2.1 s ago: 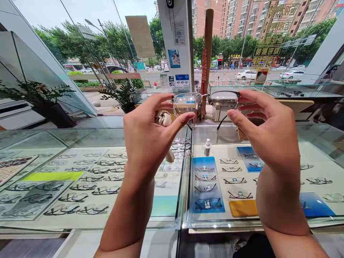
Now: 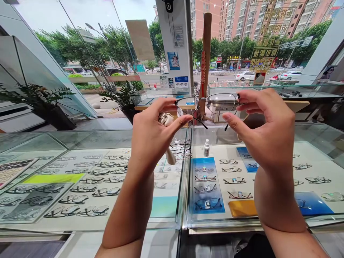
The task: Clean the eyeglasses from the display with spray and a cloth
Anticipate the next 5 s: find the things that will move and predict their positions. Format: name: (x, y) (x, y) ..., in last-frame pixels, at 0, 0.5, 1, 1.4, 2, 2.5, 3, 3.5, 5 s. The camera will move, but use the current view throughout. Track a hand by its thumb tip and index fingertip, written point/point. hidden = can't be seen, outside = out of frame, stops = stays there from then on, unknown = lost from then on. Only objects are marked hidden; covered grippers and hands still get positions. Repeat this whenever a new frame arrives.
black-framed eyeglasses: (206, 102) (203, 101) (200, 102) (203, 98) (200, 95) (197, 95) (198, 94) (204, 95) (210, 96)
beige cleaning cloth: (167, 127) (167, 124) (168, 123) (167, 124) (164, 117) (167, 125) (175, 136) (178, 135) (181, 156)
left hand: (194, 116)/(180, 105) (193, 113)/(177, 98) (194, 114)/(176, 95) (192, 110)/(178, 97) (192, 111)/(170, 87) (192, 109)/(166, 86) (182, 108)/(169, 90) (184, 110)/(173, 92) (194, 103)/(198, 116)
right hand: (226, 114)/(233, 96) (224, 115)/(229, 96) (223, 115)/(224, 98) (223, 111)/(229, 91) (231, 105)/(229, 85) (235, 102)/(228, 88) (243, 101)/(233, 88) (243, 100)/(239, 84) (215, 112)/(213, 108)

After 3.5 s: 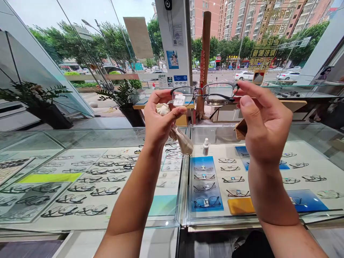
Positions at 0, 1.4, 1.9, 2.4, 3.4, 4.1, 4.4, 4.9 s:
black-framed eyeglasses: hidden hidden hidden (161, 164) (173, 165) (170, 177) stops
thin metal-framed eyeglasses: hidden hidden hidden hidden hidden (176, 147) (175, 133) (196, 135)
beige cleaning cloth: (178, 134) (181, 154) (174, 170) hidden hidden hidden (160, 158) (195, 159)
left hand: (184, 109)/(172, 91) (194, 101)/(198, 114) (196, 120)/(201, 135) unknown
right hand: (242, 99)/(239, 83) (214, 110)/(213, 106) (214, 119)/(211, 114) (176, 154)/(175, 155) (178, 164)/(178, 166) (197, 142)/(198, 146) (202, 139)/(204, 143) (209, 143)/(211, 145)

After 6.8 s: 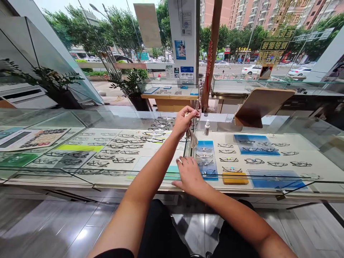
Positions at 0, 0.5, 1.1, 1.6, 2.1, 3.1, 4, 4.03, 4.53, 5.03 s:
thin metal-framed eyeglasses: (199, 105) (202, 121) (204, 119) (208, 121) (209, 114) (219, 119) (221, 118) (221, 118) (222, 119) (214, 124)
beige cleaning cloth: (192, 138) (195, 133) (196, 134) (199, 136) (198, 134) (202, 145) (203, 148) stops
small white spray bottle: (207, 128) (207, 128) (207, 128) (207, 128) (207, 128) (207, 128) (207, 128) (207, 128) (194, 113) (194, 121)
left hand: (198, 110)/(195, 115) (202, 121)/(200, 124) (205, 124)/(203, 123) (207, 127)/(206, 126) (204, 122)/(201, 122) (207, 129)/(203, 128) (214, 138)/(213, 129) (214, 138)/(213, 129) (201, 123)/(199, 116) (192, 112)/(196, 123)
right hand: (173, 180)/(176, 163) (204, 123)/(204, 125) (214, 119)/(213, 122) (211, 122)/(222, 114) (216, 127)/(217, 117) (217, 118)/(215, 120) (219, 117)/(216, 120) (219, 118)/(216, 120) (220, 117)/(218, 120) (211, 124)/(209, 126)

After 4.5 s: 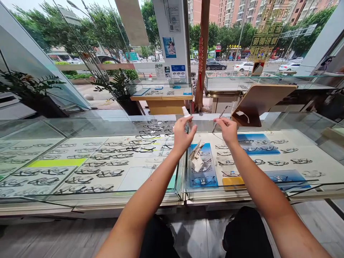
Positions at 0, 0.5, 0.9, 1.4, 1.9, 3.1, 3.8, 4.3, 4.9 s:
thin metal-framed eyeglasses: (218, 120) (210, 128) (207, 132) (207, 128) (216, 121) (217, 121) (212, 126) stops
beige cleaning cloth: (198, 159) (198, 159) (198, 159) (198, 159) (198, 159) (199, 160) (198, 144) (201, 142) (203, 148)
small white spray bottle: (187, 117) (186, 127) (189, 131) (194, 133) (195, 127) stops
left hand: (195, 127)/(193, 119) (184, 115)/(190, 127) (192, 122)/(192, 134) (199, 126)/(196, 139) (198, 129)/(197, 131) (204, 146)/(200, 145) (202, 127)/(197, 135) (200, 130)/(202, 135) (209, 133)/(206, 135)
right hand: (216, 119)/(214, 122) (207, 127)/(204, 131) (203, 133)/(200, 137) (205, 130)/(201, 133) (213, 121)/(209, 124) (213, 121)/(209, 123) (210, 126)/(206, 128) (211, 124)/(207, 126) (209, 126)/(204, 127)

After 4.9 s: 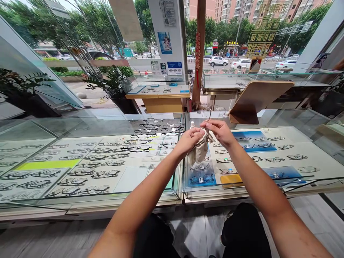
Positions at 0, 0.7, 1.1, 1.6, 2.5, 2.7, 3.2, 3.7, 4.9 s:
thin metal-framed eyeglasses: (207, 125) (208, 124) (208, 125) (203, 127) (206, 124) (203, 124) (201, 131) (200, 137) (219, 125)
beige cleaning cloth: (199, 148) (201, 147) (202, 147) (197, 152) (202, 145) (197, 140) (197, 140) (194, 146) (207, 159)
left hand: (206, 131)/(203, 134) (205, 130)/(198, 130) (211, 138)/(208, 131) (203, 128)/(204, 129) (199, 126)/(199, 137) (193, 122)/(197, 131) (201, 131)/(199, 128) (198, 125)/(193, 135) (212, 139)/(210, 142)
right hand: (206, 125)/(202, 126) (208, 123)/(203, 125) (207, 124)/(202, 125) (202, 128)/(196, 129) (207, 124)/(205, 125) (206, 130)/(207, 132) (203, 133)/(205, 136) (200, 141)/(204, 143) (222, 118)/(221, 122)

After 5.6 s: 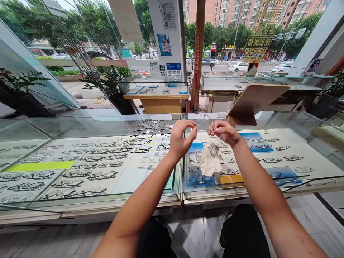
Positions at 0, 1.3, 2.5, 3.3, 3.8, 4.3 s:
thin metal-framed eyeglasses: (205, 125) (205, 124) (193, 70) (194, 73) (199, 75) (201, 77)
left hand: (199, 129)/(197, 128) (201, 130)/(189, 116) (192, 77)/(165, 64) (193, 82)/(171, 65) (194, 86)/(179, 68) (195, 88)/(181, 74)
right hand: (215, 131)/(216, 132) (221, 117)/(222, 119) (211, 91)/(221, 65) (210, 89)/(216, 71) (216, 89)/(223, 71) (217, 90)/(220, 72)

